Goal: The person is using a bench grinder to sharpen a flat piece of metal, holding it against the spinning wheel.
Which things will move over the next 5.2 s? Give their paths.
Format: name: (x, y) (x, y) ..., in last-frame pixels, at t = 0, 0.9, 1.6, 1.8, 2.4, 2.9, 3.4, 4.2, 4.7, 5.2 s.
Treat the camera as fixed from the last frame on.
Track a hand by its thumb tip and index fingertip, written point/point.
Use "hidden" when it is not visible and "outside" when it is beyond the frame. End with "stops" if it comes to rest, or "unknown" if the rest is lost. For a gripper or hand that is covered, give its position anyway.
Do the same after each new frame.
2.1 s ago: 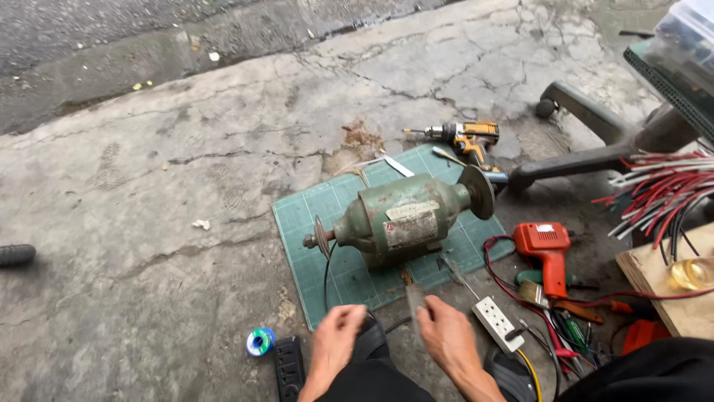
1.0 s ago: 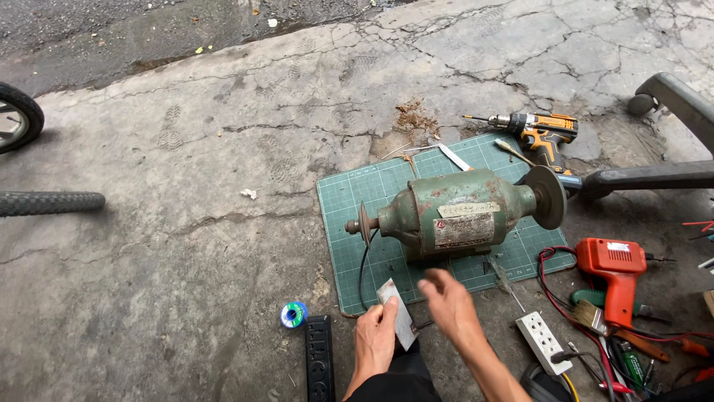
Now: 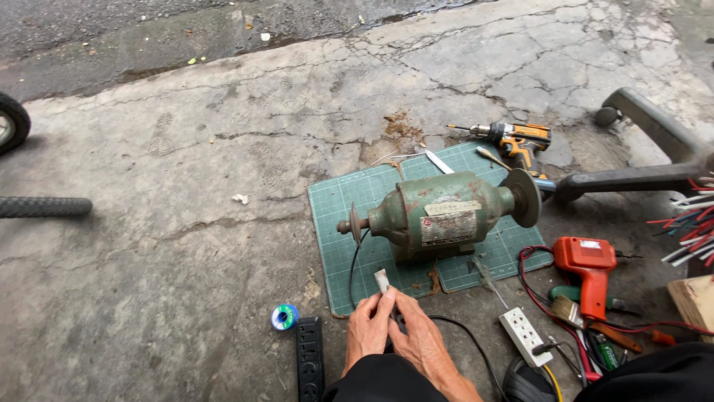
gray sandpaper sheet: (384, 285) (391, 294) (369, 236) (368, 233) (368, 234) (377, 280) (447, 239) (573, 342) (645, 354) (634, 359)
left hand: (391, 292)/(393, 294) (377, 288)/(384, 282) (369, 296)/(375, 287) (366, 299)/(372, 290) (366, 301)/(372, 294) (378, 296)/(381, 284) (455, 250)/(461, 248) (588, 317)/(590, 337) (672, 379)/(655, 340) (660, 386)/(642, 342)
right hand: (389, 317)/(385, 289) (399, 305)/(391, 280) (374, 250)/(376, 260) (373, 246)/(378, 257) (376, 248)/(380, 257) (386, 307)/(384, 305) outside outside (668, 362)/(646, 343) (661, 369)/(650, 360)

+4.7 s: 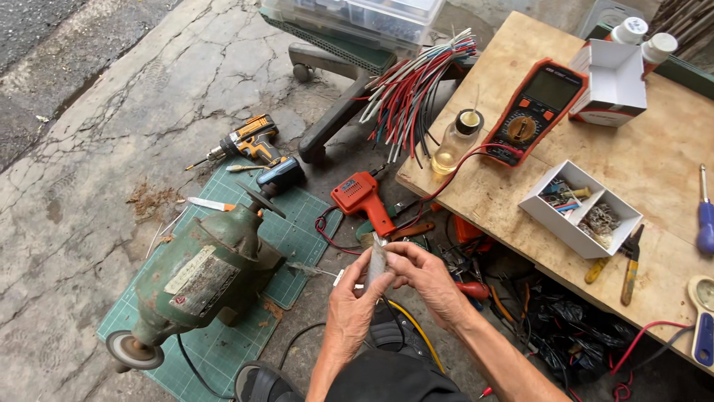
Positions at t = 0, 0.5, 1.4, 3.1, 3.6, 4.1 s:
gray sandpaper sheet: (376, 266) (379, 271) (294, 284) hidden hidden (378, 275)
red and black scissors: hidden hidden hidden outside outside (609, 230)
left hand: (388, 276)/(377, 248) (395, 280)/(377, 253) (296, 276)/(289, 264) unknown
right hand: (390, 259)/(380, 251) (397, 261)/(391, 260) (478, 313)/(469, 301) outside unknown

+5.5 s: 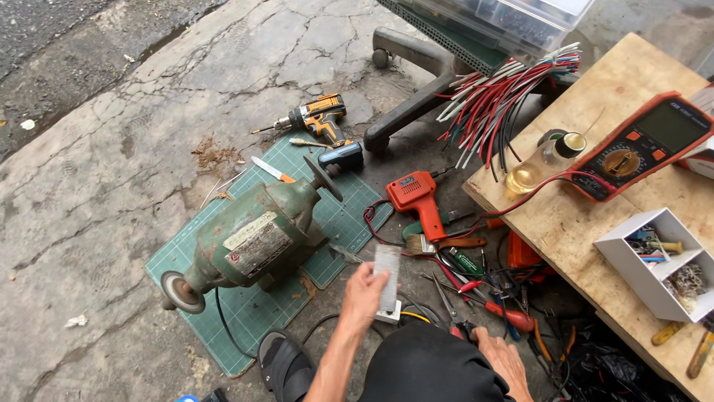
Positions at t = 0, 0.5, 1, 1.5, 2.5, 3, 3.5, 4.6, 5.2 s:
gray sandpaper sheet: (386, 276) (381, 268) (392, 273) (394, 278) (390, 285) (382, 304) (360, 321) (346, 341) (346, 341)
red and black scissors: (459, 320) (462, 319) (465, 332) (461, 332) (453, 332) (445, 332) (454, 343) (477, 355) (477, 355)
small sandpaper strip: hidden hidden hidden hidden hidden hidden hidden (398, 271) (443, 260)
left hand: (384, 272)/(386, 266) (380, 261)/(381, 265) (398, 272)/(402, 272) (401, 276)/(406, 279) (397, 279)/(401, 285) (402, 277)/(393, 255) (402, 284)/(395, 286) (396, 278)/(397, 262) (439, 277)/(443, 261)
right hand: (471, 357)/(471, 346) (466, 360)/(459, 341) (455, 330)/(465, 338) (441, 336)/(460, 342) (446, 329)/(469, 351) (439, 338)/(467, 348) (437, 348)/(467, 353) (433, 298)/(426, 292) (445, 282)/(454, 286)

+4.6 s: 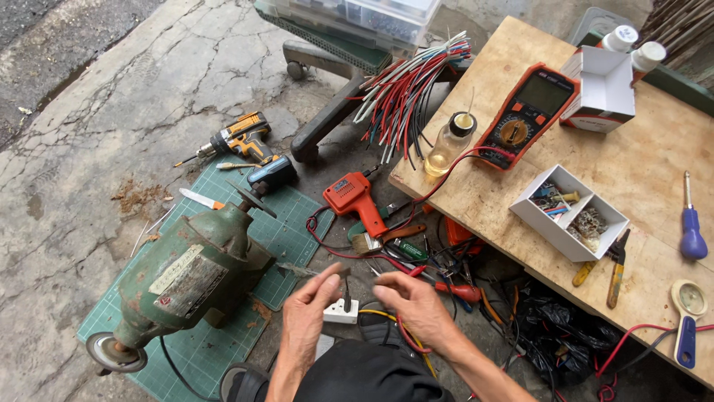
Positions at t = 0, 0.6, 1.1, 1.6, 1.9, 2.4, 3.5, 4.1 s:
small sandpaper strip: (339, 274) (378, 253) (410, 281) (400, 286) (389, 289) (385, 287) (354, 278) (334, 297)
left hand: (337, 281)/(338, 264) (376, 270)/(379, 254) (406, 277)/(404, 266) (393, 274)/(394, 256) (382, 277)/(390, 261) (377, 275)/(385, 258) (327, 283)/(340, 263) (332, 298)/(338, 307)
right hand: (377, 291)/(372, 287) (383, 273)/(392, 275) (413, 290)/(419, 296) (396, 303)/(397, 286) (398, 297)/(388, 291) (390, 299)/(387, 289) (371, 264)/(366, 262) (359, 236)/(360, 256)

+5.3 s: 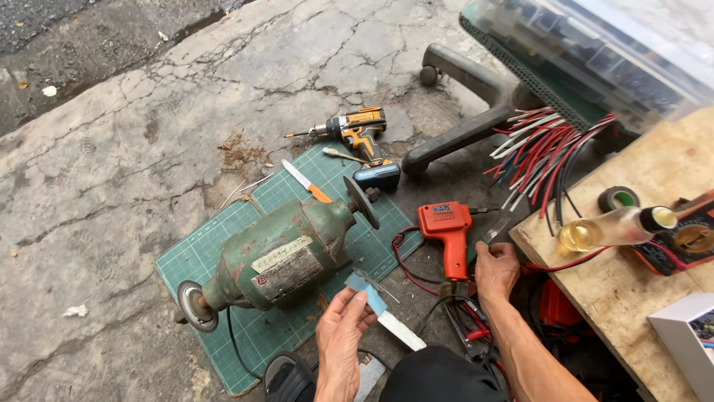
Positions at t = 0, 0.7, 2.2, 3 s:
small sandpaper strip: (367, 293) (383, 296) (205, 367) (209, 327)
green-handled knife: (482, 252) (430, 359) outside (241, 386)
left hand: (363, 294)/(365, 287) (367, 294)/(370, 276) outside/(181, 314) (217, 365)/(223, 343)
right hand: (481, 243)/(487, 252) (418, 336)/(409, 331) (240, 352)/(265, 384) (217, 335)/(228, 357)

